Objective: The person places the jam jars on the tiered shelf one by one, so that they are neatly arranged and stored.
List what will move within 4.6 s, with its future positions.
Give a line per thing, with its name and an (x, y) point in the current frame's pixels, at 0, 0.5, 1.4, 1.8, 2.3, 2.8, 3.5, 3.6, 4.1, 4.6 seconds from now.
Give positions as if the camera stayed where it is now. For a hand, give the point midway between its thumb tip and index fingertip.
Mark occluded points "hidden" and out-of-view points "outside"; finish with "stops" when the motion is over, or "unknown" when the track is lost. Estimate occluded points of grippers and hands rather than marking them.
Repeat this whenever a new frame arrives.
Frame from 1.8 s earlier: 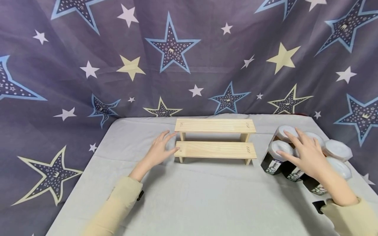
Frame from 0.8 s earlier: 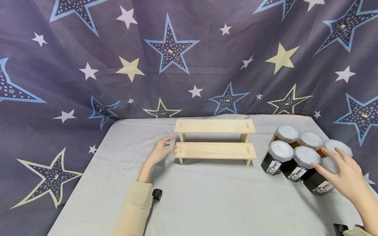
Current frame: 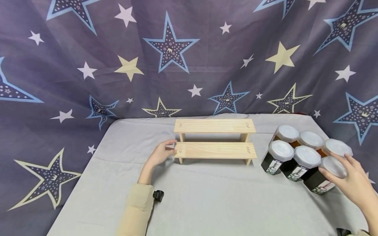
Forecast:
dark jam jar with pink label: (325, 176) (325, 176) (326, 175) (331, 174) (338, 166) (344, 160) (328, 148) (323, 144) (287, 135) (253, 125)
right hand: (321, 160) (321, 163) (322, 163) (325, 159) (337, 149) (336, 142) (322, 130) (316, 128) (283, 123) (247, 113)

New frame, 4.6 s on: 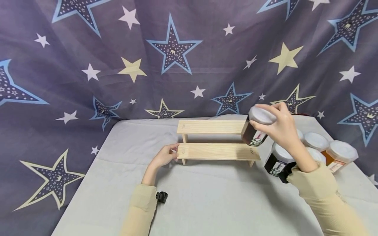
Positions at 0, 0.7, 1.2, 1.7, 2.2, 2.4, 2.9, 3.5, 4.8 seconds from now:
dark jam jar with pink label: (258, 126) (221, 118) (206, 116) (199, 115) (193, 115) stops
right hand: (250, 115) (210, 106) (195, 104) (187, 103) (181, 104) (180, 105) (182, 105) (191, 105) (217, 123)

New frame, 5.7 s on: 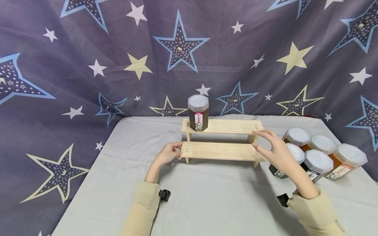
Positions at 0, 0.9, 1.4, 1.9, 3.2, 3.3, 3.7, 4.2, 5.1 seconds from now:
right hand: (249, 138) (281, 145) (298, 151) (307, 155) (306, 157) (306, 157) (306, 158) (306, 157) (314, 152)

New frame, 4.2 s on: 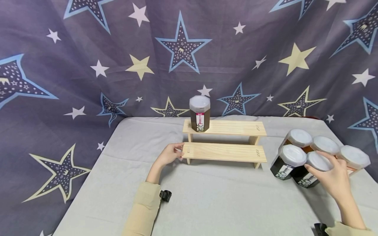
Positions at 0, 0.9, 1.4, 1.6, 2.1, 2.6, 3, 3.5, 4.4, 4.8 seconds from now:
dark jam jar with blue label: (311, 170) (320, 165) (325, 161) (327, 158) (332, 154) (328, 146) (315, 138) (294, 132) (259, 124) (248, 122)
right hand: (308, 158) (316, 153) (323, 148) (325, 146) (329, 140) (326, 131) (311, 125) (288, 118) (251, 111) (241, 109)

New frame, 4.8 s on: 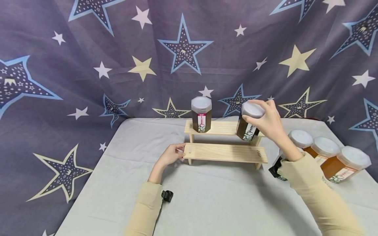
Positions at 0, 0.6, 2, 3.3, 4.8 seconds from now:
dark jam jar with blue label: (250, 122) (235, 119) (224, 116) stops
right hand: (242, 109) (227, 107) (215, 105) (227, 108) (258, 132)

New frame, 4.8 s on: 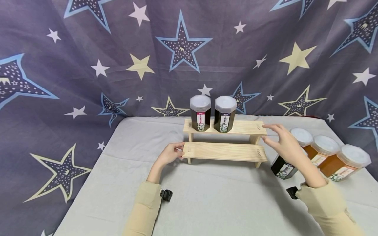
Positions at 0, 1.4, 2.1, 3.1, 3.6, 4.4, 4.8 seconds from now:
dark jam jar with green-and-white label: (286, 165) (286, 165) (287, 162) (287, 162) (285, 159) (282, 143) (275, 134)
right hand: (258, 131) (283, 148) (281, 151) (280, 151) (281, 148) (278, 131) (271, 123)

